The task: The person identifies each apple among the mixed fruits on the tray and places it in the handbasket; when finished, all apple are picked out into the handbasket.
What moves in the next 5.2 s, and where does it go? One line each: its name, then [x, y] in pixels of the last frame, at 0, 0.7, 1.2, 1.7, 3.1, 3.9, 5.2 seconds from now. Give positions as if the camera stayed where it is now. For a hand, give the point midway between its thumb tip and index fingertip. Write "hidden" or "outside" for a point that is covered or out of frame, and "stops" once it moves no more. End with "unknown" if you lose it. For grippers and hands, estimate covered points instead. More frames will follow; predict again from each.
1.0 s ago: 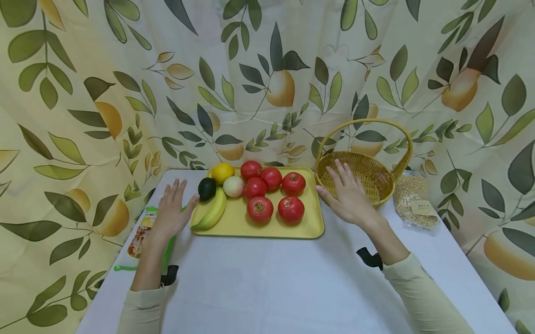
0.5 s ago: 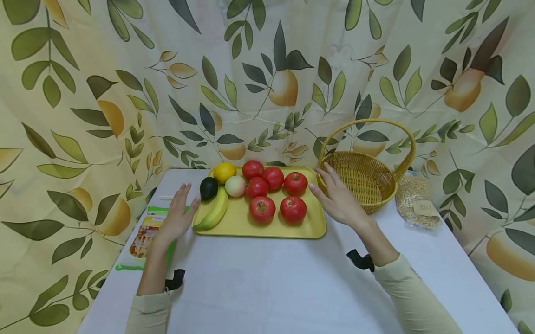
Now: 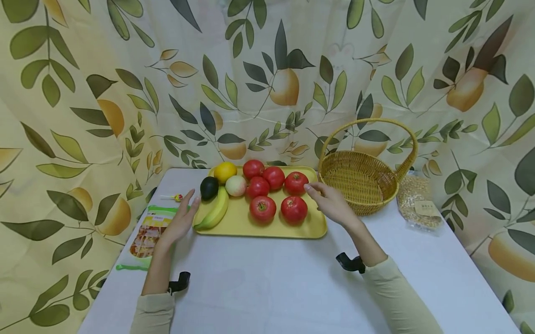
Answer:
red tomato-like fruit: [293, 210] [293, 210] [293, 210] [293, 212] [310, 216] [311, 219] [327, 202]
left hand: [205, 194] [202, 202] [203, 205] [203, 206] [204, 208] [205, 208] [203, 217]
right hand: [315, 186] [310, 196] [307, 201] [306, 204] [318, 201] [321, 207] [340, 191]

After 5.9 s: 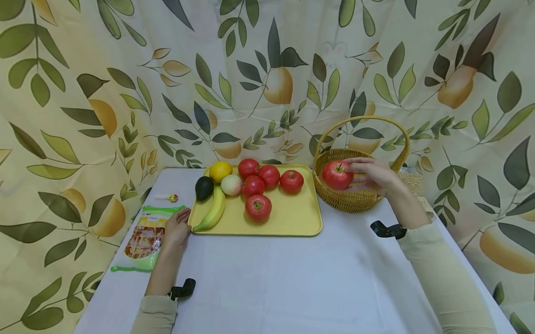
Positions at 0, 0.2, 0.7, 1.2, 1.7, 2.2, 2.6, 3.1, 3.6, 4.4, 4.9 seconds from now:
red tomato-like fruit: [338, 175] [337, 173] [338, 167] stops
right hand: [351, 165] [352, 163] [352, 158] [352, 155] [354, 155] [351, 156] [351, 156] [348, 157] [348, 160] [357, 146] [353, 143]

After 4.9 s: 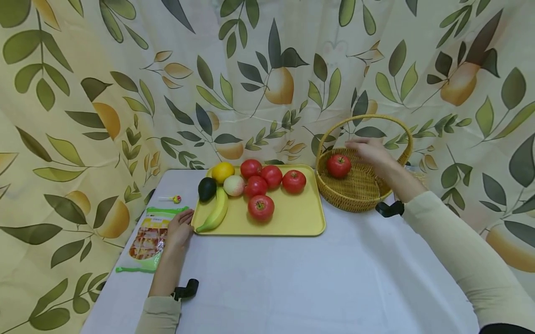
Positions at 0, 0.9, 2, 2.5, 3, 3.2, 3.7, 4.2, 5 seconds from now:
red tomato-like fruit: [261, 208] [261, 208] [261, 208] [261, 210] [260, 212] [261, 212] [266, 208] [271, 206] [280, 197]
right hand: [355, 143] [306, 170] [273, 197] [271, 201] [271, 204] [273, 203] [278, 201] [284, 197] [294, 189]

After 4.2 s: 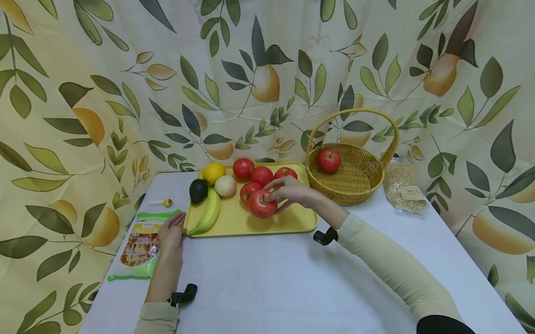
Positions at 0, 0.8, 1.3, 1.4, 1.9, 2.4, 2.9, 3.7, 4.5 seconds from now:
red tomato-like fruit: [262, 204] [272, 195] [283, 184] [286, 182] [300, 172] [311, 164] [322, 161] [323, 165] [320, 168]
right hand: [275, 195] [284, 186] [295, 176] [297, 174] [311, 163] [323, 157] [333, 153] [335, 159] [336, 161]

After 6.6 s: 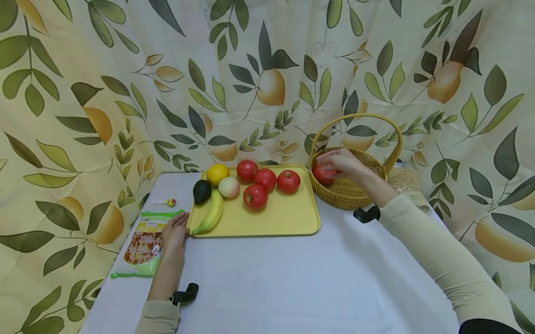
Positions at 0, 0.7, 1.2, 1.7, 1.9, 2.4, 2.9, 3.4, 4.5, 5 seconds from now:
right hand: [327, 160] [312, 166] [302, 172] [291, 178] [287, 179] [279, 186] [273, 190] [265, 190] [268, 187] [270, 186]

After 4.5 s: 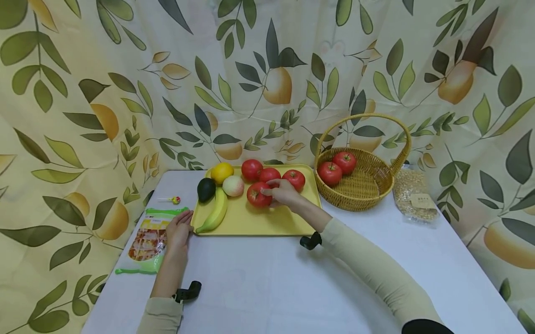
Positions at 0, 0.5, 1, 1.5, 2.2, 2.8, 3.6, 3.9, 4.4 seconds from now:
red tomato-like fruit: [260, 195] [261, 192] [268, 188] [274, 182] [290, 176] [307, 171] [331, 167] [337, 171] [343, 177]
right hand: [273, 187] [275, 185] [283, 181] [291, 174] [304, 168] [321, 163] [345, 161] [354, 163] [358, 167]

